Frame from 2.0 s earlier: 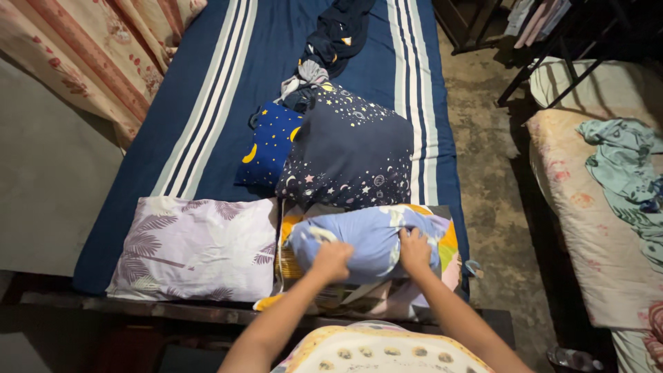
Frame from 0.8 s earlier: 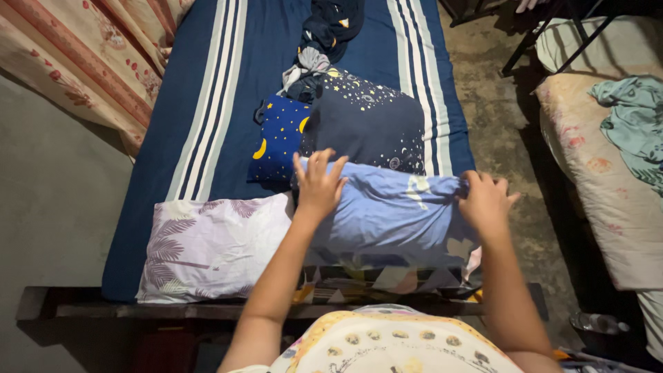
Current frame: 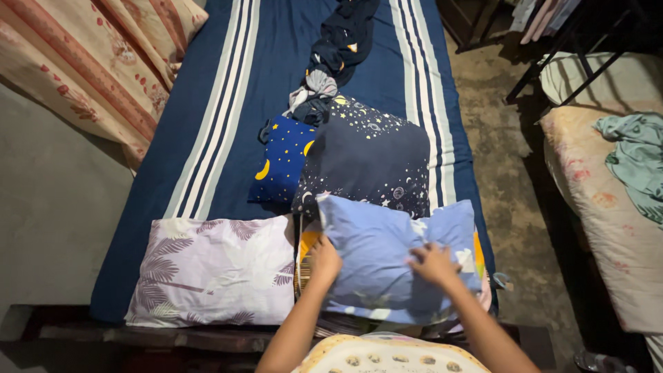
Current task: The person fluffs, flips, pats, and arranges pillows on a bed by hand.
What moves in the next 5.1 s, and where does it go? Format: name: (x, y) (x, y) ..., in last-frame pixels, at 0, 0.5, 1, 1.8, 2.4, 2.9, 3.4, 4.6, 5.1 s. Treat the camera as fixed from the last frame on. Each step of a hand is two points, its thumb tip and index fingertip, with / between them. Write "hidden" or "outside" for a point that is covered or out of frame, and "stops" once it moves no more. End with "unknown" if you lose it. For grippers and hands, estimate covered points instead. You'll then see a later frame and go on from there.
light blue floral pillow: (398, 259) (392, 266) (392, 258) (389, 270) (387, 263) (370, 268) (380, 236) (378, 250) (405, 230)
left hand: (339, 247)/(323, 232) (375, 263)/(358, 239) (374, 241)/(358, 218) (369, 278)/(372, 268) (313, 244)/(306, 248) (338, 224)/(332, 205) (332, 185)/(346, 182) (314, 181)/(311, 194) (352, 221)/(351, 209)
right hand: (404, 267)/(409, 245) (388, 295)/(392, 261) (415, 254)/(438, 237) (423, 272)/(447, 249) (449, 254)/(459, 246) (431, 281)/(430, 267) (488, 237)/(489, 221) (426, 259)/(436, 253) (431, 249)/(446, 237)

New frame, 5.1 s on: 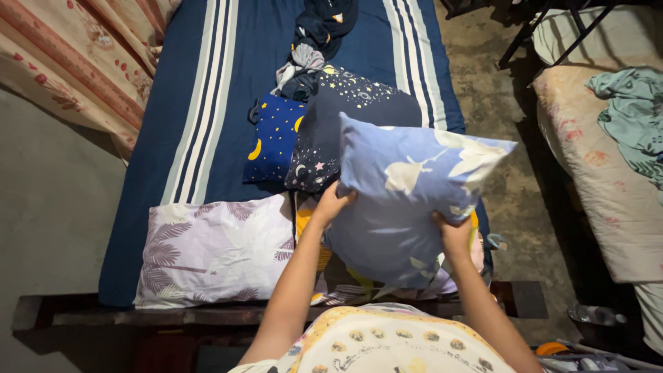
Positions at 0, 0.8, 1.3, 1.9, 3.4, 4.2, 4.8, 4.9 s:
light blue floral pillow: (406, 197) (398, 235) (396, 231) (385, 244) (387, 233) (396, 222) stops
lilac palm-print pillow: (215, 252) (215, 252) (215, 252) (215, 252) (215, 252) (215, 252) (202, 232) (202, 232)
left hand: (353, 191)/(351, 179) (326, 237)/(325, 225) (335, 221)/(334, 226) (315, 225)/(301, 212) (343, 275)/(332, 238) (286, 257)/(280, 262) (248, 250)/(255, 248) (247, 248)/(259, 259)
right hand: (433, 213)/(447, 201) (397, 178)/(398, 158) (453, 216)/(464, 216) (464, 250)/(481, 240) (414, 255)/(417, 232) (334, 243)/(324, 231) (273, 218)/(272, 226) (264, 227)/(268, 223)

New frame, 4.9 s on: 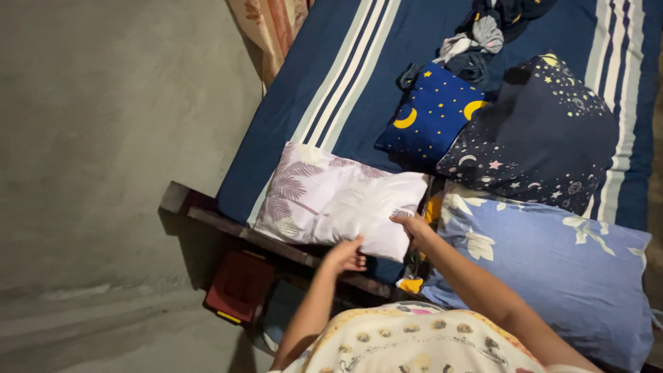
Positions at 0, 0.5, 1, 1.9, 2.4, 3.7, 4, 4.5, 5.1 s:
lilac palm-print pillow: (342, 202) (397, 171) (420, 170) (404, 179) (314, 180) (545, 256) (531, 255) (564, 275) (544, 280)
left hand: (363, 230)/(365, 242) (350, 217)/(350, 228) (404, 225)/(398, 221) (324, 196)/(304, 189) (270, 187)/(248, 183) (435, 218)/(428, 213) (414, 209)/(404, 216) (425, 214)/(423, 225) (433, 180)/(423, 186)
right hand: (389, 216)/(389, 213) (431, 200)/(443, 171) (415, 198)/(425, 161) (407, 204)/(411, 164) (373, 213)/(378, 198) (652, 292)/(657, 288) (634, 271)/(628, 281) outside (643, 255)/outside

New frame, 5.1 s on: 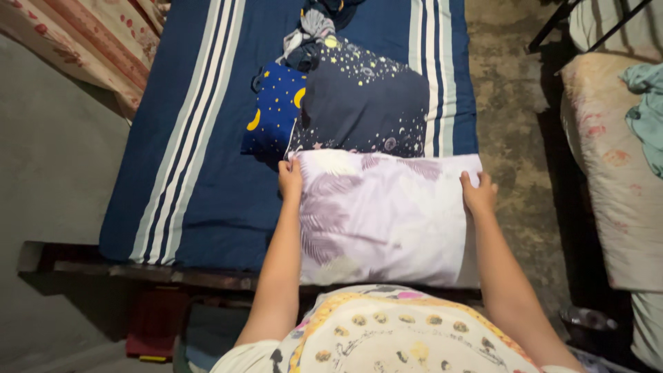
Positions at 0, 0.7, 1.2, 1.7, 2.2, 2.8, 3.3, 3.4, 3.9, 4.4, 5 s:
lilac palm-print pillow: (385, 218) (384, 222) (389, 218) (392, 216) (389, 216) (388, 213) (406, 195) (398, 209) (395, 224) (398, 225) (400, 227)
left hand: (296, 160)/(291, 168) (291, 173)/(276, 168) (363, 221)/(360, 201) (367, 228)/(364, 207) (339, 238)/(336, 216) (308, 180)/(302, 177) (290, 201)/(297, 194) (288, 213)/(294, 209) (307, 209)/(308, 205) (342, 189)/(334, 173) (365, 251)/(362, 228)
right hand: (464, 174)/(481, 171) (493, 192)/(498, 192) (397, 221)/(401, 202) (412, 228)/(417, 211) (442, 240)/(449, 220) (470, 198)/(471, 192) (508, 206)/(508, 193) (496, 217)/(492, 206) (477, 213)/(474, 206) (409, 198)/(415, 184) (375, 263)/(371, 237)

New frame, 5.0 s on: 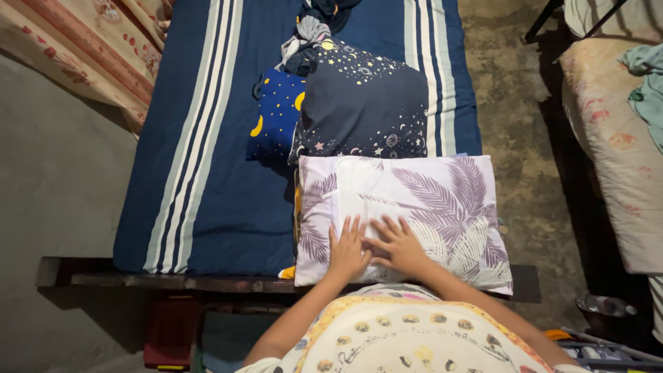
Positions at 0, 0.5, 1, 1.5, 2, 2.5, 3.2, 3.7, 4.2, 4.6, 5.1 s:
lilac palm-print pillow: (400, 221) (398, 214) (411, 212) (410, 226) (394, 228) (407, 232) (397, 225) (399, 197) (393, 202) (407, 173) (406, 195)
left hand: (366, 246)/(362, 224) (310, 199)/(304, 193) (351, 172)/(344, 175) (391, 205)/(377, 159) (317, 163)/(316, 160) (301, 162)/(297, 168) (316, 223)/(313, 215) (307, 194)/(299, 185) (309, 178)/(303, 180) (287, 184)/(282, 169) (288, 202)/(286, 199)
right hand: (376, 257)/(371, 232) (484, 198)/(489, 196) (474, 191)/(472, 178) (440, 190)/(438, 153) (446, 216)/(441, 222) (532, 186)/(510, 199) (479, 216)/(478, 233) (498, 192)/(493, 206) (474, 186)/(474, 188) (512, 179)/(514, 167) (523, 200)/(519, 176)

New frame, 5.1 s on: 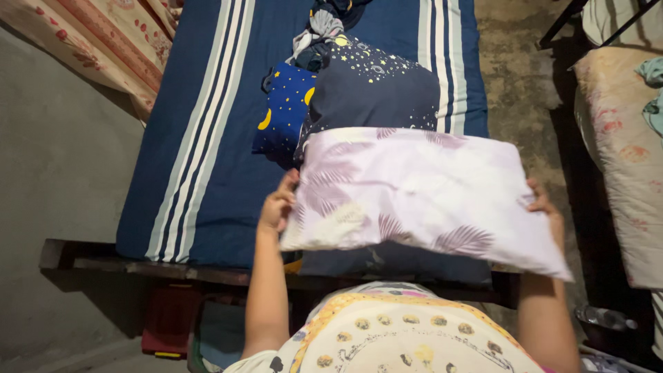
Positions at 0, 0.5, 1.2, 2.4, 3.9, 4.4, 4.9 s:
lilac palm-print pillow: (414, 195) (404, 205) (347, 178) (258, 205) (240, 213) stops
left hand: (295, 197)/(294, 194) (322, 203)/(318, 205) (243, 193)/(226, 185) (209, 218)/(217, 227) (295, 165)/(300, 165) (301, 122)/(314, 132) (304, 126)/(307, 135)
right hand: (534, 205)/(531, 180) (490, 222)/(488, 222) (426, 200)/(435, 177) (305, 234)/(318, 218) (335, 178)/(335, 174) (342, 138)/(339, 139) (352, 144)/(356, 136)

